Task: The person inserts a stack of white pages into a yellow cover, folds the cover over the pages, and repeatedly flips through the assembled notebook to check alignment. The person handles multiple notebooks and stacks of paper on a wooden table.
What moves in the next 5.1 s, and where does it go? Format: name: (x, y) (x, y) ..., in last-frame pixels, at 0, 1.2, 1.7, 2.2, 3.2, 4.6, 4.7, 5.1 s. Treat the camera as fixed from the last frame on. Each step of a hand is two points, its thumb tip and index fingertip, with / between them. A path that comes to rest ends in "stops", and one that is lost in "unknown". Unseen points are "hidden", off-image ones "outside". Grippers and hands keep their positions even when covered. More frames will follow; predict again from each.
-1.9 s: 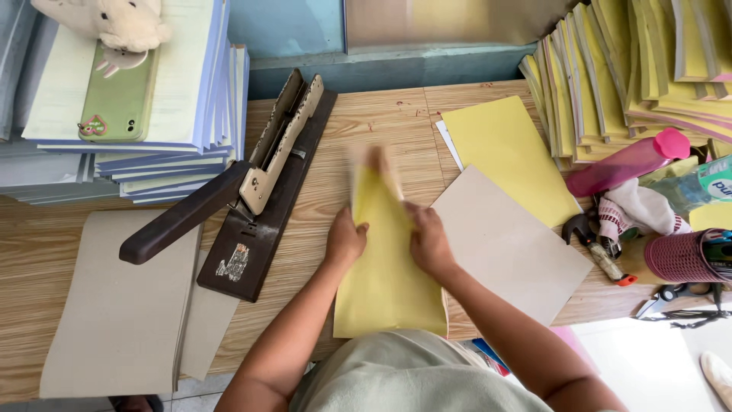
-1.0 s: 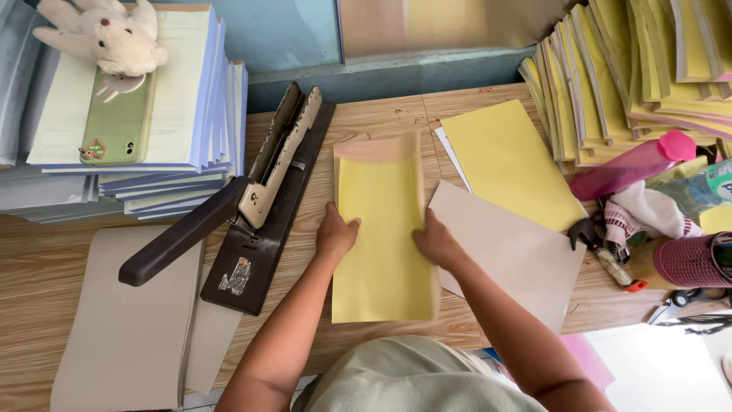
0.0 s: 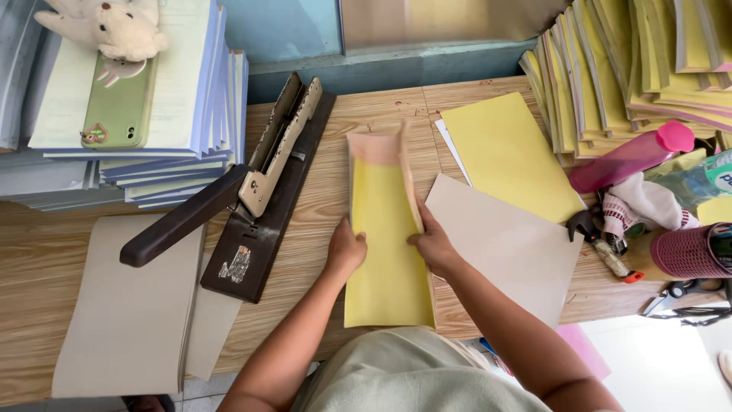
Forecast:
stack of yellow, pink and white pages: (387, 235) (397, 189) (395, 194) (395, 195) (403, 170) (388, 230) (388, 228) (395, 220)
left hand: (363, 234)/(355, 221) (353, 183)/(341, 174) (349, 180)/(343, 165) (319, 175)/(330, 157) (324, 186)/(315, 179) (387, 253)/(396, 246) (370, 243)/(380, 229) (324, 203)/(316, 202)
right hand: (408, 238)/(417, 190) (446, 182)/(443, 162) (458, 177)/(447, 156) (459, 173)/(451, 152) (470, 136)/(474, 139) (443, 221)/(444, 221) (445, 220)/(444, 219) (461, 215)/(458, 212)

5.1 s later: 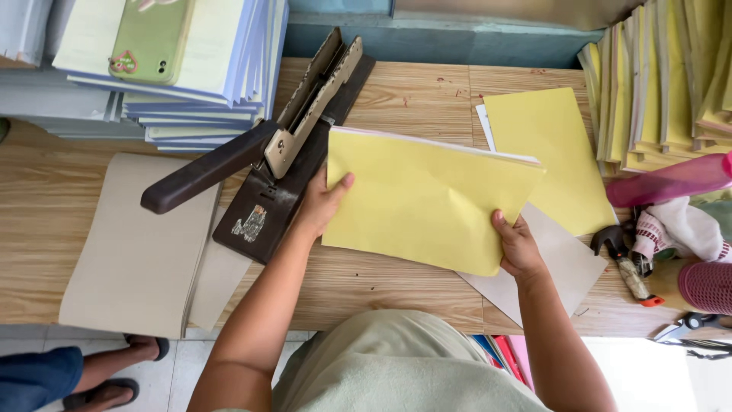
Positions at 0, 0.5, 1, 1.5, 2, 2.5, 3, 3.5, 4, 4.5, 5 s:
stack of yellow, pink and white pages: (423, 200) (432, 184) (423, 196) (424, 195) (423, 212) (424, 220) (416, 232) (418, 228) (421, 233) (422, 231) (404, 235)
left hand: (354, 171)/(345, 168) (347, 184)/(343, 178) (335, 180)/(329, 169) (332, 179)/(327, 168) (365, 187)/(374, 171) (354, 204)/(371, 191) (356, 199)/(364, 187) (373, 196)/(361, 182) (367, 206)/(379, 190) (383, 188)/(390, 183) (345, 175)/(342, 160)
right hand: (493, 205)/(489, 201) (489, 205)/(490, 193) (494, 213)/(501, 194) (477, 215)/(484, 201) (468, 205)/(468, 210) (469, 217)/(477, 219) (470, 226)/(476, 214) (477, 218)/(480, 203) (479, 211)/(483, 207) (472, 191)/(476, 201) (467, 214)/(470, 209)

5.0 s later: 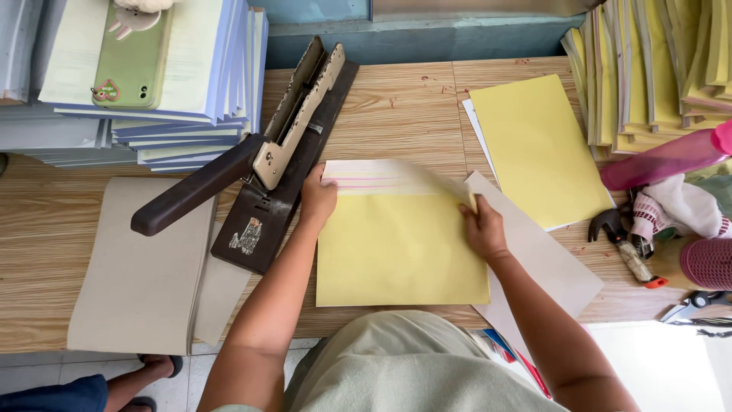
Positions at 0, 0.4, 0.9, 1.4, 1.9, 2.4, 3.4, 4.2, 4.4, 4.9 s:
stack of yellow, pink and white pages: (401, 235) (404, 229) (418, 232) (426, 217) (409, 216) (406, 221) (428, 187) (430, 191) (427, 193) (424, 185)
left hand: (338, 180)/(334, 165) (346, 204)/(335, 196) (368, 208)/(360, 194) (390, 214)/(401, 194) (350, 199)/(339, 191) (356, 203)/(342, 182) (361, 200)/(329, 169) (358, 186)/(339, 175) (347, 174)/(336, 162) (330, 175)/(321, 154)
right hand: (463, 209)/(465, 203) (452, 192)/(458, 187) (463, 216)/(474, 205) (475, 193)/(478, 178) (457, 220)/(463, 194) (460, 246)/(452, 217) (481, 220)/(492, 201) (513, 198)/(519, 184) (500, 198)/(501, 192) (503, 196)/(504, 187)

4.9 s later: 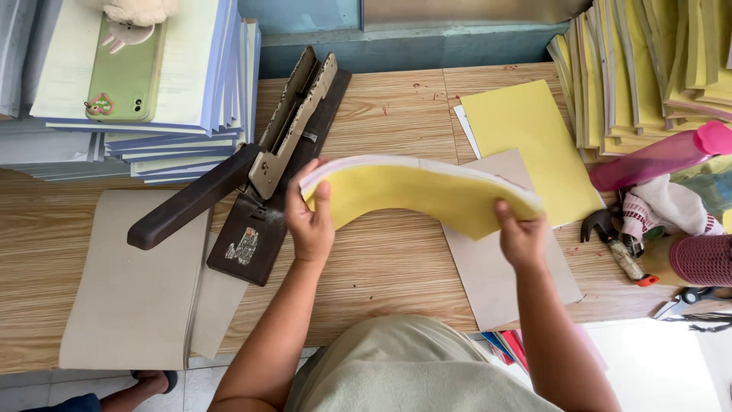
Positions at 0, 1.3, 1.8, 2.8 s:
stack of yellow, pink and white pages: (421, 189) (426, 210) (429, 181) (440, 193)
left hand: (328, 181)/(318, 160) (358, 211)/(342, 188) (358, 173)/(351, 182) (371, 197)/(353, 177)
right hand: (498, 198)/(498, 189) (493, 209)/(498, 196) (497, 131)/(508, 130) (510, 208)/(507, 193)

